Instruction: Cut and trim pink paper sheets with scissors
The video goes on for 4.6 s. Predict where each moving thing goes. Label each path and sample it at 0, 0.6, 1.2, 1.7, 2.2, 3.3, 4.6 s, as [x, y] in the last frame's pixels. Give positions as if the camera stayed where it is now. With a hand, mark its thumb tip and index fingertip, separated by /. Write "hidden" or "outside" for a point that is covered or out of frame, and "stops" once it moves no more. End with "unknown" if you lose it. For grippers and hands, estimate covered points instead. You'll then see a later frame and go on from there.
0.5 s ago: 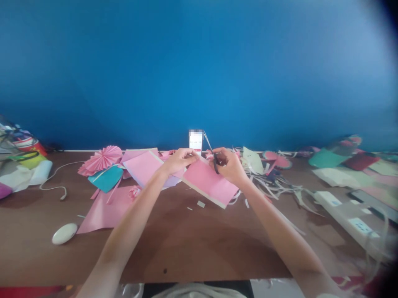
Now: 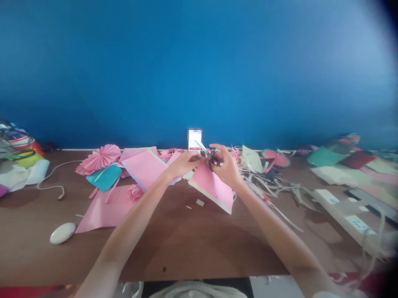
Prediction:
black-handled scissors: [209, 153] [210, 153] [210, 154] [206, 159] [204, 168] [205, 171] [208, 164]
pink paper strip with taped edges: [213, 187] [213, 188] [214, 188] [197, 188] [182, 204] [186, 197] [192, 192]
left hand: [206, 161]/[204, 165] [206, 164]/[207, 165] [209, 167]/[208, 168] [199, 161]/[197, 165] [200, 170]/[199, 174] [204, 163]/[202, 167] [205, 162]/[203, 164]
right hand: [212, 163]/[210, 147] [212, 161]/[210, 146] [211, 162]/[209, 150] [206, 168]/[205, 151] [211, 174]/[201, 155] [213, 170]/[205, 156] [213, 167]/[211, 148]

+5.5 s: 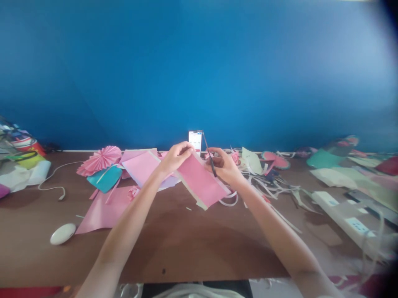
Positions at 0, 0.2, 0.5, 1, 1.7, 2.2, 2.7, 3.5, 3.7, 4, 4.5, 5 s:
black-handled scissors: [210, 156] [213, 153] [224, 148] [227, 147] [221, 150] [220, 151] [215, 155] [209, 174] [209, 174] [209, 174] stops
pink paper strip with taped edges: [201, 180] [196, 171] [196, 163] [195, 164] [197, 173] [201, 175] [198, 185] [190, 193] [190, 193] [189, 193] [191, 200] [188, 205]
left hand: [193, 149]/[193, 153] [178, 142]/[180, 146] [177, 142]/[178, 147] [172, 143]/[174, 145] [188, 151]/[189, 147] [203, 158]/[201, 165] [206, 160]/[196, 166] [210, 166]/[207, 174] [212, 166]/[208, 174] [211, 166]/[206, 174] [208, 167]/[207, 173] [207, 165]/[210, 172]
right hand: [206, 168]/[207, 151] [210, 166]/[211, 152] [218, 158]/[222, 145] [220, 156]/[224, 144] [215, 160]/[218, 149] [215, 162]/[217, 145] [213, 165]/[213, 151] [217, 168]/[207, 162] [216, 167]/[208, 160] [215, 167]/[209, 160] [217, 166]/[208, 160] [216, 166]/[206, 160]

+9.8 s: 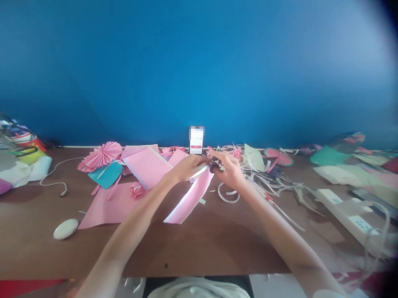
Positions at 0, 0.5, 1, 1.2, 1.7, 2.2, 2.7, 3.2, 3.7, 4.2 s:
black-handled scissors: [209, 166] [210, 165] [209, 163] [210, 163] [210, 165] [208, 168] [208, 168] [220, 158] [216, 156] [214, 156]
pink paper strip with taped edges: [190, 199] [192, 199] [190, 197] [192, 195] [191, 197] [189, 198] [194, 195] [205, 188] [205, 192] [205, 192]
left hand: [209, 164]/[206, 171] [208, 165]/[206, 172] [211, 165]/[211, 171] [210, 163]/[211, 169] [212, 159]/[212, 166] [210, 156]/[207, 164] [205, 152]/[202, 159] [210, 153]/[209, 160] [209, 155]/[211, 162] [208, 157]/[209, 162]
right hand: [218, 165]/[208, 153] [218, 165]/[211, 149] [217, 166]/[214, 145] [216, 166]/[216, 146] [217, 168]/[214, 151] [216, 169]/[208, 158] [216, 169]/[209, 163] [216, 160]/[233, 137] [216, 161]/[229, 135] [216, 161]/[229, 134]

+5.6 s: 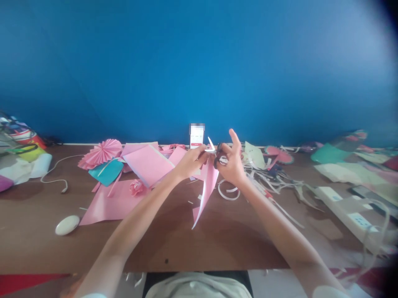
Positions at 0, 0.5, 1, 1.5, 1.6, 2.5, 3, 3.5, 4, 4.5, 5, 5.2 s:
black-handled scissors: [215, 152] [214, 152] [215, 153] [211, 162] [212, 162] [226, 143] [227, 143] [225, 144] [229, 140] [225, 142] stops
pink paper strip with taped edges: [207, 189] [209, 191] [206, 194] [209, 191] [211, 185] [215, 182] [224, 183] [225, 182] [217, 174] [223, 181] [225, 187] [226, 187]
right hand: [215, 158]/[230, 130] [215, 159]/[227, 130] [216, 160]/[229, 131] [217, 163]/[218, 144] [217, 164]/[214, 149] [213, 154]/[228, 131] [214, 155]/[227, 131] [214, 154]/[225, 134] stops

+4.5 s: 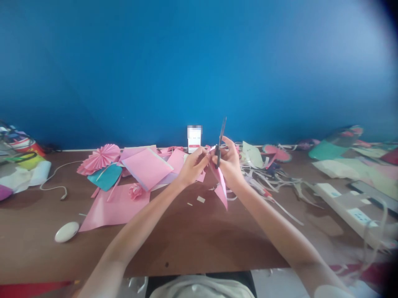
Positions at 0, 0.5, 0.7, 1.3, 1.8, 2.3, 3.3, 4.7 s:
black-handled scissors: [220, 143] [219, 144] [219, 145] [241, 139] [257, 142] [223, 144] [225, 156] hidden
pink paper strip with taped edges: [220, 182] [223, 188] [224, 188] [176, 135] [161, 147] [197, 172] [222, 178] [222, 178]
pale green paper piece: [193, 168] [193, 168] [193, 168] [193, 168] [193, 168] [192, 166] [191, 164] [186, 153]
white tape backing strip: [212, 149] [212, 149] [211, 150] [217, 143] [239, 147] hidden hidden hidden
left hand: [211, 155]/[207, 161] [206, 154]/[207, 160] [206, 154]/[207, 160] [156, 129]/[157, 135] [143, 123]/[146, 129] [183, 137]/[183, 145] [197, 177]/[195, 168] [183, 150]/[187, 149]
right hand: [211, 157]/[220, 138] [209, 156]/[220, 137] [210, 156]/[221, 137] [231, 147]/[240, 138] [249, 145]/[255, 142] [221, 145]/[217, 146] [221, 163]/[222, 159] unknown

